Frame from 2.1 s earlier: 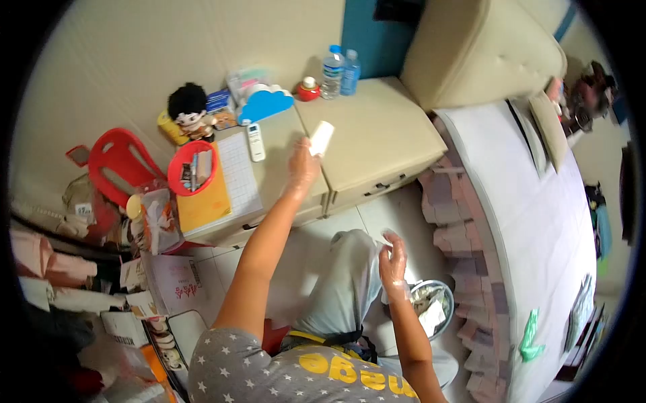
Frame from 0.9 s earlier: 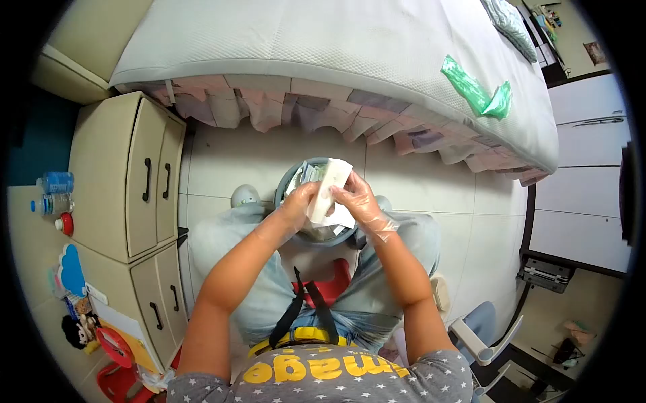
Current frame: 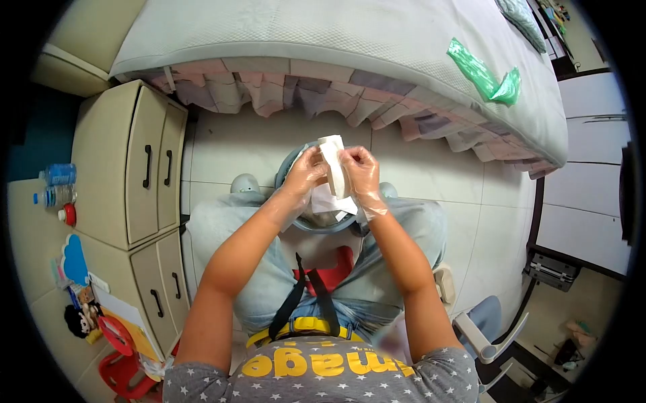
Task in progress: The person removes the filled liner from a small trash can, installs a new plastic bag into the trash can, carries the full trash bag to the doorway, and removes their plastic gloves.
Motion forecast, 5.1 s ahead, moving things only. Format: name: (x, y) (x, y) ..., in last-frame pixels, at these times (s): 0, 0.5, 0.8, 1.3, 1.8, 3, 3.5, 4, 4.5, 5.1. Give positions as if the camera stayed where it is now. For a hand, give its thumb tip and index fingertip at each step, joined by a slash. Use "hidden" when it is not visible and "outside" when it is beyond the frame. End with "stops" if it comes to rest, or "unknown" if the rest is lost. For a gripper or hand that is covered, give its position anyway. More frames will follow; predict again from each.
white tissue roll: (335, 165) (308, 157) (311, 168) (301, 169) (173, 158) (101, 226) stops
white tissue sheet: hidden hidden (351, 153) (354, 170) (264, 198) (407, 183) (390, 189) (346, 145) (327, 159) (315, 170)
small gray trash can: (319, 196) (319, 196) (319, 196) (319, 196) (319, 196) (319, 196) (323, 186) (327, 170) (323, 169) (320, 168)
left hand: (331, 162)/(328, 148) (314, 159)/(311, 144) (308, 149)/(319, 143) (310, 155)/(311, 150) (157, 155)/(154, 142) (276, 181)/(266, 173) (283, 177)/(285, 178) (283, 163)/(281, 163) (281, 181)/(275, 171) (283, 177)/(277, 166)
right hand: (343, 153)/(341, 156) (321, 176)/(321, 154) (365, 150)/(363, 141) (373, 155)/(361, 150) (279, 182)/(268, 175) (415, 197)/(417, 192) (403, 190)/(406, 189) (340, 162)/(345, 149) (325, 175)/(319, 162) (323, 180)/(317, 165)

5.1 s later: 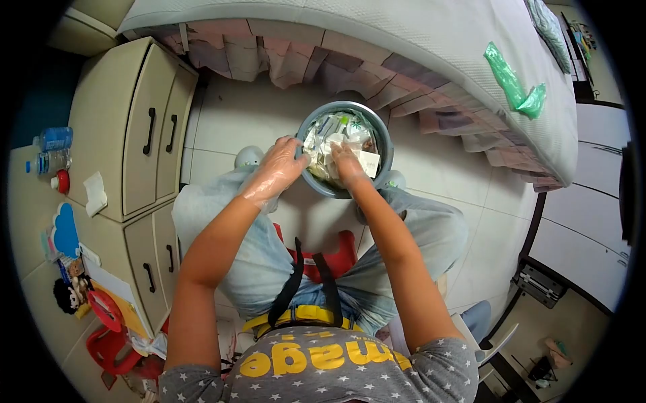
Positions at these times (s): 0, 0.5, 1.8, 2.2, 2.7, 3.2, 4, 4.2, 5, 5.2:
white tissue sheet: (331, 150) (335, 151) (340, 153) (402, 134) (336, 152) (334, 154) (344, 164) (378, 166) (341, 137) (334, 141)
left hand: (305, 156)/(297, 143) (303, 159)/(296, 145) (302, 153)/(294, 141) (300, 153)/(292, 140) (303, 156)/(296, 141) (314, 159)/(306, 144) (297, 162)/(290, 151) (306, 165)/(300, 155) stops
right hand: (339, 162)/(334, 146) (335, 162)/(330, 146) (341, 163)/(339, 162) (389, 149)/(396, 141) (342, 156)/(356, 147) (334, 163)/(333, 158) (369, 160)/(372, 158) (402, 163)/(401, 162) (342, 152)/(343, 146) (328, 170)/(328, 165)

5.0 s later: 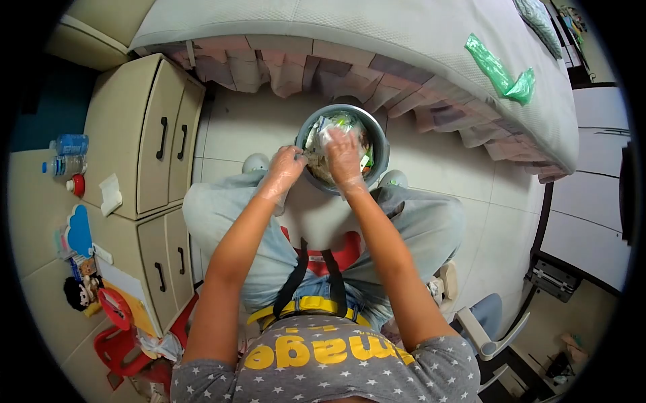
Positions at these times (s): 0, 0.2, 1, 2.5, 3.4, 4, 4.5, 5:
left hand: (303, 159)/(299, 152) (301, 161)/(297, 154) (304, 165)/(300, 158) (308, 158)/(303, 152) (306, 163)/(302, 153) (303, 160)/(296, 154) (298, 162)/(291, 157) (289, 138)/(288, 133)
right hand: (335, 146)/(336, 141) (326, 166)/(325, 161) (342, 143)/(348, 131) (332, 147)/(329, 134) (349, 152)/(349, 144) (397, 168)/(383, 173) (378, 167)/(374, 166) (364, 166)/(367, 160)

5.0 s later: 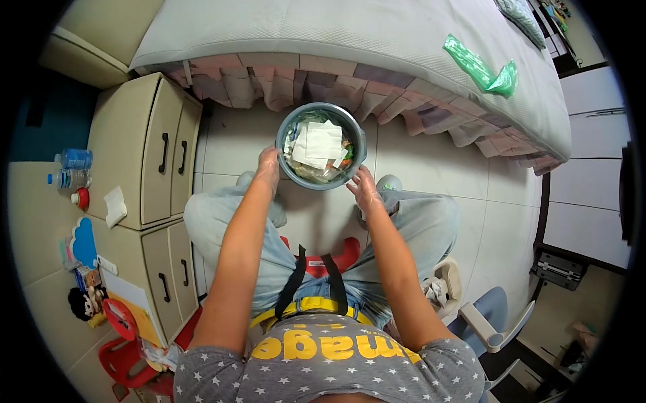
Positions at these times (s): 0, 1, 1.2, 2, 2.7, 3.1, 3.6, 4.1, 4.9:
gray trash can retaining ring: (321, 185) (408, 135) stops
filled translucent green trash liner: (320, 148) (320, 148) (320, 148) (323, 139) (327, 137) (323, 137) stops
left hand: (282, 148)/(281, 144) (302, 162)/(301, 160) (283, 148)/(280, 144) (311, 114)/(319, 108) (322, 110)/(323, 109) (316, 110)/(316, 108) (318, 110)/(317, 108) (316, 111)/(316, 106) (295, 136)/(285, 134)
right hand: (355, 170)/(357, 164) (392, 170)/(381, 173) (381, 169)/(376, 170) (354, 152)/(354, 155) (361, 158)/(364, 155) (351, 137)/(355, 136) (350, 135)/(349, 137) (358, 133)/(358, 132) (351, 156)/(361, 159)

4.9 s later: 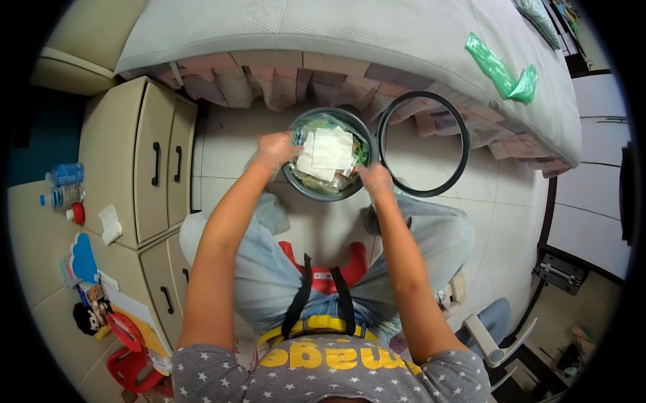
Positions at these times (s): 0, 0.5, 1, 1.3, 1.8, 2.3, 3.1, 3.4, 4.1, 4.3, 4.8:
left hand: (299, 146)/(287, 142) (282, 141)/(280, 142) (282, 153)/(286, 152) (282, 149)/(284, 149) (281, 148)/(281, 145) (286, 166)/(292, 164) (293, 180)/(293, 179) (293, 177)/(292, 176) (292, 177)/(290, 174) (294, 177)/(291, 176) (274, 148)/(263, 143)
right hand: (361, 167)/(371, 170) (364, 169)/(366, 175) (333, 192)/(332, 191) (334, 192)/(331, 191) (334, 187)/(334, 185) (303, 187)/(313, 190) (310, 191)/(313, 189) (320, 199)/(329, 189) (331, 196)/(329, 194) (330, 198)/(328, 196) (355, 178)/(362, 177)

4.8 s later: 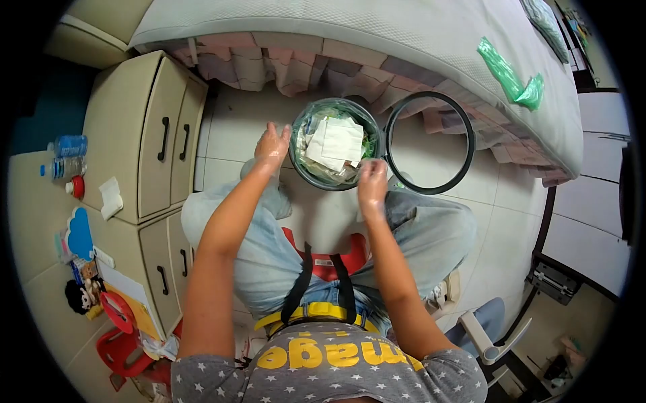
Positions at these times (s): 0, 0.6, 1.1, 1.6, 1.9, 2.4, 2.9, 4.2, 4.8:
left hand: (287, 129)/(276, 124) (302, 134)/(297, 137) (305, 128)/(292, 122) (298, 131)/(299, 128) (298, 127)/(299, 127) (298, 114)/(290, 110) (311, 104)/(307, 102) (306, 109)/(303, 97) (312, 108)/(316, 108)
right hand: (365, 164)/(371, 164) (367, 157)/(371, 164) (372, 155)/(384, 157) (373, 160)/(375, 162) (374, 158)/(376, 160) (373, 136)/(388, 126) (374, 122)/(372, 121) (378, 126)/(383, 112) (373, 121)/(370, 119)

